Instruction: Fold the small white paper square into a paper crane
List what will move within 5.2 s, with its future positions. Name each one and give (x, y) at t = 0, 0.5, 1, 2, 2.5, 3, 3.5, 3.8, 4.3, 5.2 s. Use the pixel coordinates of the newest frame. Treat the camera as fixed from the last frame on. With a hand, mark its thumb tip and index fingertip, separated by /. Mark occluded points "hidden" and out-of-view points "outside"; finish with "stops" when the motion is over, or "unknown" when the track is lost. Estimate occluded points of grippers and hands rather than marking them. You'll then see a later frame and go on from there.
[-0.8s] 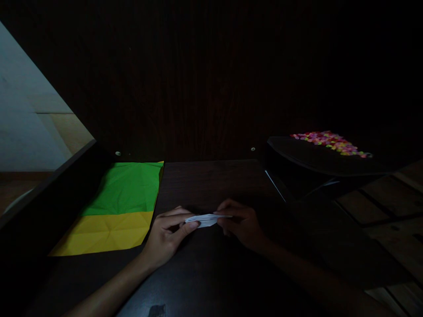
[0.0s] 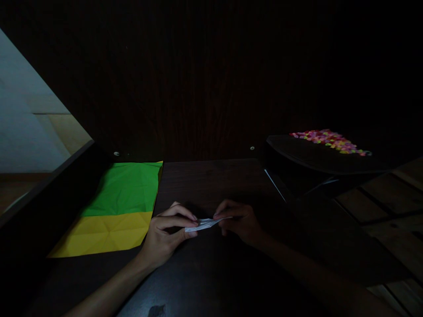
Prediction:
white folded origami paper: (205, 225) (205, 230) (206, 232) (207, 235) (207, 231) (207, 236) (207, 246) (209, 229) stops
left hand: (199, 231)/(201, 228) (201, 227)/(203, 226) (204, 236)/(205, 235) (202, 243)/(205, 243) (201, 232)/(202, 226) (201, 242)/(201, 242) (203, 252)/(199, 253) (203, 232)/(201, 229) (206, 230)/(198, 239) (207, 236)/(204, 239)
right hand: (218, 224)/(214, 221) (212, 233)/(207, 229) (212, 234)/(210, 237) (215, 235)/(211, 237) (212, 233)/(209, 225) (214, 236)/(211, 237) (213, 243)/(213, 243) (215, 226)/(213, 229) (216, 212)/(230, 230) (220, 207)/(229, 227)

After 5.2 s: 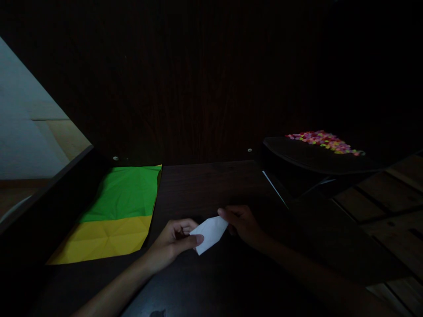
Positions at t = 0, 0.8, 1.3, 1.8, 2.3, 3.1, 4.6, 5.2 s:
white folded origami paper: (210, 233) (204, 215) (203, 217) (203, 208) (203, 208) (205, 223) (205, 227) (204, 238)
left hand: (206, 238)/(204, 242) (205, 228)/(204, 232) (203, 228)/(201, 235) (202, 226)/(197, 203) (200, 226)/(202, 215) (196, 228)/(200, 223) (205, 233)/(202, 225) (207, 240)/(206, 246)
right hand: (219, 209)/(228, 229) (209, 228)/(212, 229) (210, 226)/(213, 226) (210, 226)/(208, 201) (211, 222)/(206, 207) (214, 225)/(206, 231) (208, 230)/(215, 236) (210, 237)/(216, 245)

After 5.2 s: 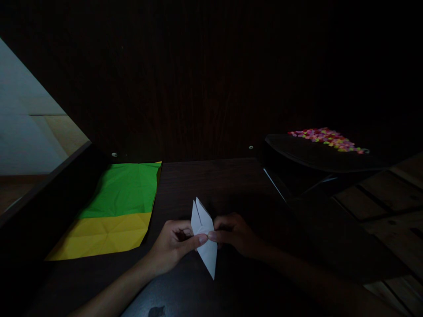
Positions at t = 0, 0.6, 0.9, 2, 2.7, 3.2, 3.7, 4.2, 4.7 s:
white folded origami paper: (204, 236) (202, 228) (200, 226) (196, 213) (202, 221) stops
right hand: (210, 235)/(216, 242) (211, 231)/(212, 234) (210, 231)/(211, 235) (209, 227)/(206, 224) (209, 226)/(210, 207) (211, 221)/(210, 200) (211, 219)/(209, 198) (211, 219)/(207, 213) (210, 219)/(204, 214)

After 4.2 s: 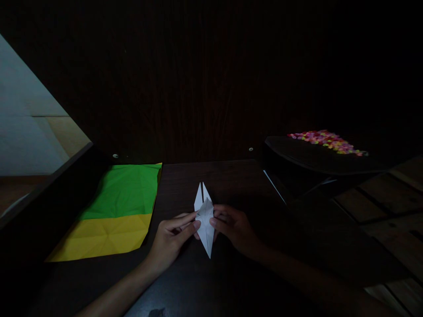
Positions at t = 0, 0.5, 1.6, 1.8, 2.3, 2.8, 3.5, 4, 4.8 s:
white folded origami paper: (205, 220) (205, 221) (205, 223) (204, 220) (205, 220) (203, 220) (203, 225) (204, 226) (204, 230)
left hand: (201, 224)/(205, 217) (199, 224)/(204, 216) (198, 226)/(204, 224) (201, 226)/(204, 223) (204, 227)/(200, 222) (204, 225)/(206, 224) (204, 228)/(204, 236) (207, 230)/(201, 240) (204, 228)/(203, 246)
right hand: (211, 221)/(207, 214) (210, 221)/(204, 215) (211, 225)/(209, 225) (209, 225)/(206, 224) (210, 221)/(208, 220) (209, 223)/(214, 212) (206, 222)/(211, 234) (208, 219)/(210, 235) (207, 222)/(213, 238)

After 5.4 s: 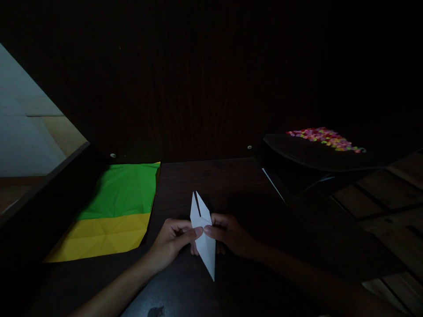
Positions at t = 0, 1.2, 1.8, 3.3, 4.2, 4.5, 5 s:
white folded origami paper: (204, 233) (202, 230) (196, 218) (187, 217) (198, 222) (200, 228) (204, 230)
left hand: (204, 229)/(202, 248) (204, 233)/(199, 241) (197, 223)/(198, 224) (190, 212)/(191, 217) (203, 225)/(202, 228) (205, 231)/(203, 238) (207, 231)/(206, 240)
right hand: (204, 228)/(205, 235) (207, 231)/(214, 240) (204, 234)/(208, 236) (203, 232)/(207, 243) (207, 225)/(213, 235) (205, 227)/(212, 235) (209, 226)/(215, 237)

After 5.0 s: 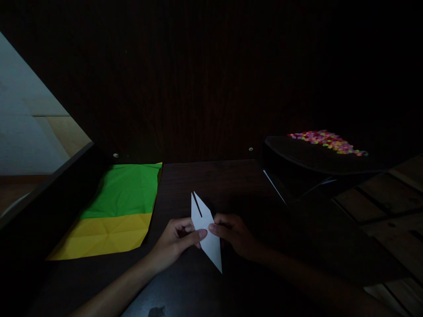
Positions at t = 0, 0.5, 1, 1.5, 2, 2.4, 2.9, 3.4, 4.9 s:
white folded origami paper: (206, 231) (206, 234) (206, 235) (204, 242) (203, 240) (206, 229) (208, 234) (209, 235) (206, 230)
left hand: (208, 232)/(207, 241) (206, 235)/(198, 247) (205, 233)/(201, 239) (205, 233)/(205, 234) (204, 231)/(203, 232) (206, 230)/(202, 237) (209, 233)/(204, 241) (208, 232)/(202, 242) (204, 229)/(199, 238)
right hand: (210, 226)/(216, 238) (208, 231)/(211, 238) (208, 233)/(210, 239) (205, 241)/(211, 248) (206, 238)/(213, 246) (209, 224)/(216, 236) (209, 224)/(216, 232) (209, 223)/(215, 229) (206, 230)/(208, 233)

